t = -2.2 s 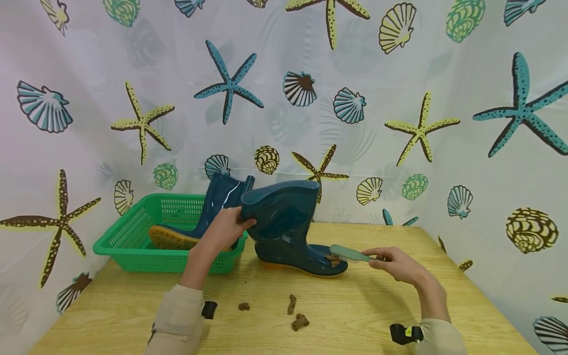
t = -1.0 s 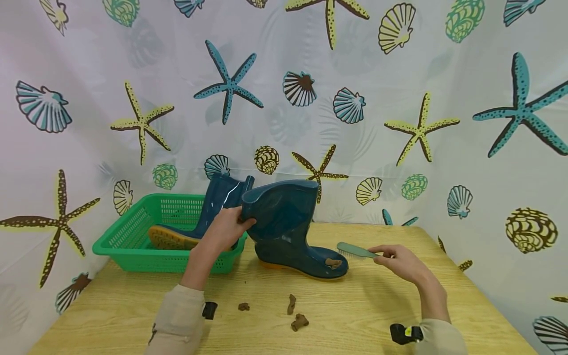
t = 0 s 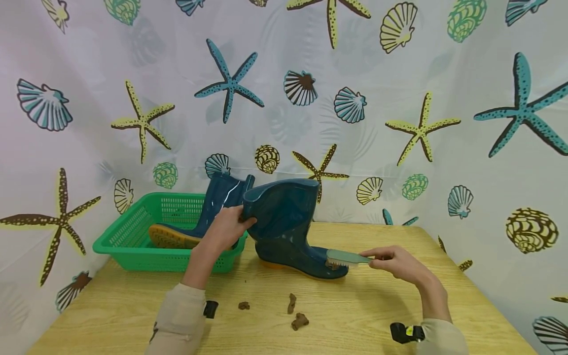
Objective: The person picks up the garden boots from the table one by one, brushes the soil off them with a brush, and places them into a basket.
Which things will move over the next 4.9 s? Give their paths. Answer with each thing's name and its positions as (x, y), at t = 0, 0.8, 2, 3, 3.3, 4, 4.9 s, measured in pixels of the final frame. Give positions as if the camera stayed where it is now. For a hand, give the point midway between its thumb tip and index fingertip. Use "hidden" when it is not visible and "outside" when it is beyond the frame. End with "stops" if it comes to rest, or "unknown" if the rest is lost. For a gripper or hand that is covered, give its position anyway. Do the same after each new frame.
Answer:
pale green scrub brush: (354, 258) (365, 265) (355, 262) (352, 260) (352, 249) (350, 214) (343, 217)
brown soil clump: (332, 264) (331, 265) (331, 266) (331, 272) (325, 297) stops
right hand: (363, 254) (373, 261) (364, 258) (360, 256) (358, 247) (356, 219) (349, 219)

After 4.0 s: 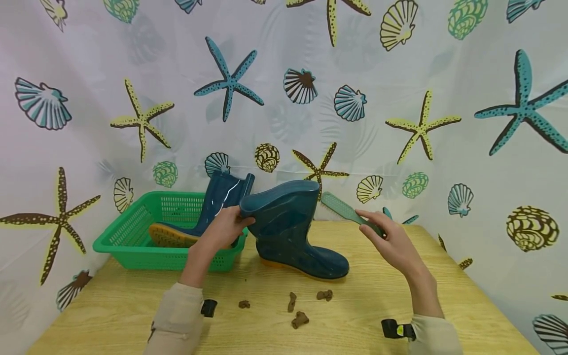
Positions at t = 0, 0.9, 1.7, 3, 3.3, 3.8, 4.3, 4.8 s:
blue rubber boot with yellow sole: (287, 233) (286, 234) (286, 233) (293, 234) (299, 242) (297, 240) (289, 236) (283, 241)
pale green scrub brush: (350, 213) (343, 215) (340, 220) (324, 229) (322, 231) (322, 229) (331, 225) (334, 224)
left hand: (257, 218) (257, 219) (252, 198) (294, 217) (294, 219) (292, 216) (281, 206) (279, 200)
right hand: (356, 218) (349, 218) (347, 223) (332, 231) (330, 233) (328, 231) (339, 228) (342, 227)

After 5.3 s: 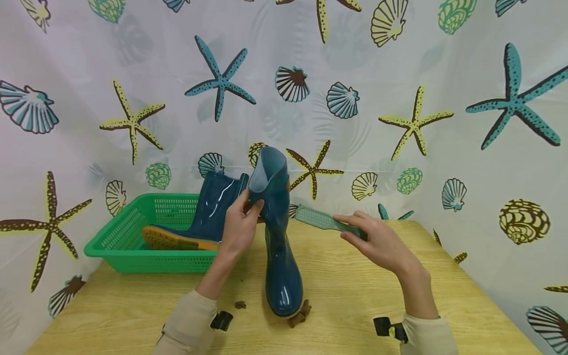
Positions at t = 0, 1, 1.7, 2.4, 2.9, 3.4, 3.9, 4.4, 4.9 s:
blue rubber boot with yellow sole: (278, 235) (281, 236) (290, 243) (287, 239) stops
pale green scrub brush: (328, 222) (331, 229) (330, 239) (329, 221) (327, 210) (322, 223) (328, 213) (323, 224) (324, 219)
brown soil clump: hidden (303, 208) (309, 222) (304, 218) (300, 215) (301, 210) (294, 213) (300, 211) (294, 214)
left hand: (265, 191) (271, 198) (283, 203) (280, 209) (282, 208) (280, 209) (279, 210) stops
right hand: (336, 225) (340, 230) (339, 237) (340, 224) (338, 214) (333, 223) (340, 215) (335, 224) (336, 221)

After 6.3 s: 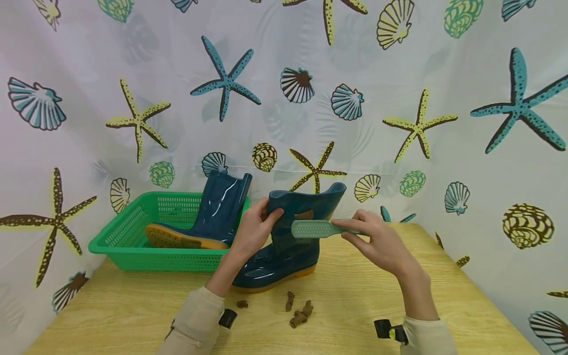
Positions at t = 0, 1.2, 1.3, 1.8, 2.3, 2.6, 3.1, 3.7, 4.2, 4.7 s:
pale green scrub brush: (324, 229) (336, 221) (335, 224) (336, 217) (333, 225) (335, 220) (330, 227) (326, 224) (329, 223) (324, 237)
right hand: (337, 227) (347, 223) (346, 224) (347, 221) (345, 225) (346, 221) (342, 226) (338, 226) (340, 225) (335, 233)

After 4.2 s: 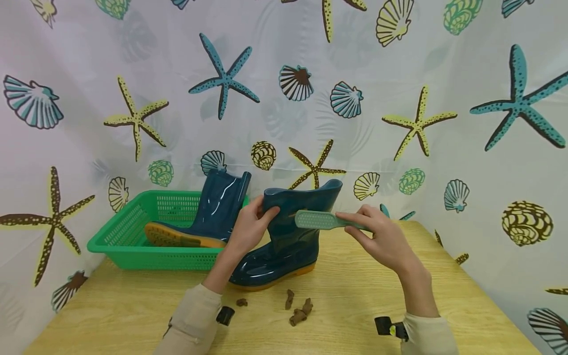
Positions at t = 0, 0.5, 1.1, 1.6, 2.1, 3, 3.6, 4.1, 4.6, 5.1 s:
blue rubber boot with yellow sole: (288, 237) (286, 236) (288, 237) (289, 236) (291, 236) (297, 234) (303, 228) (310, 228) (302, 219) (278, 203)
pale green scrub brush: (328, 221) (323, 235) (329, 217) (332, 212) (334, 211) (339, 210) (339, 208) (341, 206) (343, 202) (345, 202)
left hand: (279, 207) (279, 208) (281, 206) (283, 208) (283, 231) (284, 231) (281, 223) (288, 223) (285, 208) (260, 192)
right hand: (340, 223) (335, 232) (340, 220) (343, 216) (344, 214) (347, 213) (350, 211) (352, 209) stops

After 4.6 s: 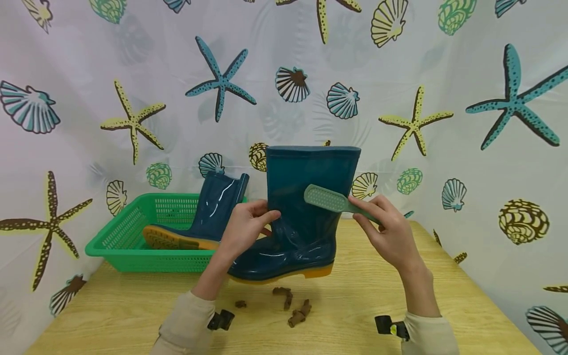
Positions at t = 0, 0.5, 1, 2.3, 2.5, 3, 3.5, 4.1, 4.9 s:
blue rubber boot with yellow sole: (299, 220) (275, 204) (231, 193) (204, 198) (205, 199) (213, 193) (216, 197) stops
pale green scrub brush: (340, 203) (341, 203) (344, 203) (347, 202) (347, 202) (347, 202) (348, 203) (350, 204) (362, 229)
left hand: (282, 209) (257, 193) (216, 181) (187, 186) (191, 191) (205, 200) (217, 213) (221, 204) (232, 203)
right hand: (351, 208) (351, 208) (352, 208) (356, 208) (356, 208) (355, 208) (355, 209) (359, 209) (363, 231)

